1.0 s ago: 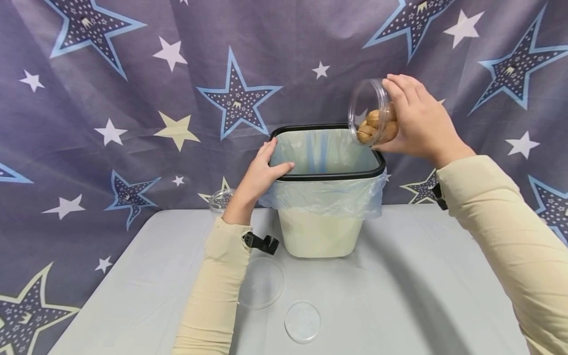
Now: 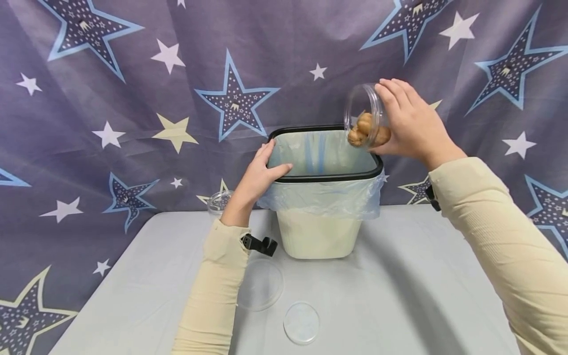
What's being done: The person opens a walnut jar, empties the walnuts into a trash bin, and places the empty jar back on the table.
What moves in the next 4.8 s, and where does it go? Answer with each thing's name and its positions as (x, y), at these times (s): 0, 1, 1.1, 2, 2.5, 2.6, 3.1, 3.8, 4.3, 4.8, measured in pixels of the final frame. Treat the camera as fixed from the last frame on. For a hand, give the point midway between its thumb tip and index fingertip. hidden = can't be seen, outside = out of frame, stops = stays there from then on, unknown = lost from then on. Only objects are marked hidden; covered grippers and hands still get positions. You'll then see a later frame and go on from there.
clear plastic jar: (370, 116) (371, 116) (371, 116) (373, 116) (371, 113) (361, 114) (361, 114) (365, 114) (365, 116) (357, 115)
bunch of brown walnuts: (367, 131) (367, 135) (366, 136) (370, 134) (368, 131) (360, 133) (361, 136) (365, 135) (365, 137) (354, 135)

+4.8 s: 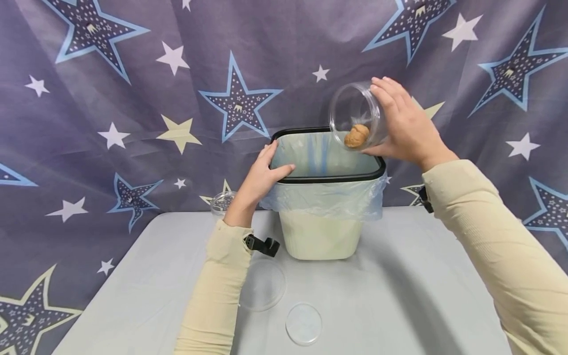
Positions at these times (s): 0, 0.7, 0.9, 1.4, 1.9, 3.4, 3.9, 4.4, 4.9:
right hand: (361, 122) (361, 126) (362, 126) (356, 125) (360, 125) (355, 129) stops

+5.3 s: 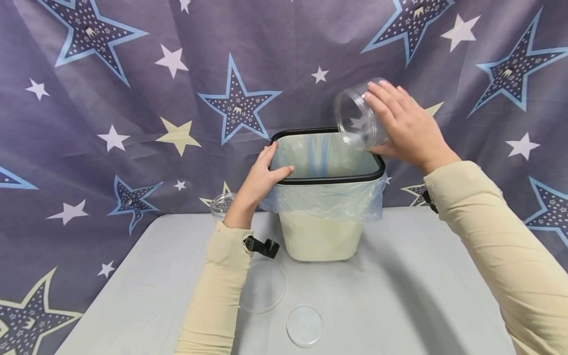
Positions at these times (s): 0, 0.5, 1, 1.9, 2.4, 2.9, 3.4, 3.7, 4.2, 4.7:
clear plastic jar: (364, 114) (379, 110) (414, 124) (428, 154) (428, 176) (420, 208) (403, 252) (384, 270) (363, 283) (360, 294)
right hand: (362, 124) (380, 120) (412, 129) (427, 156) (428, 179) (422, 211) (406, 251) (389, 263) (369, 276) (364, 284)

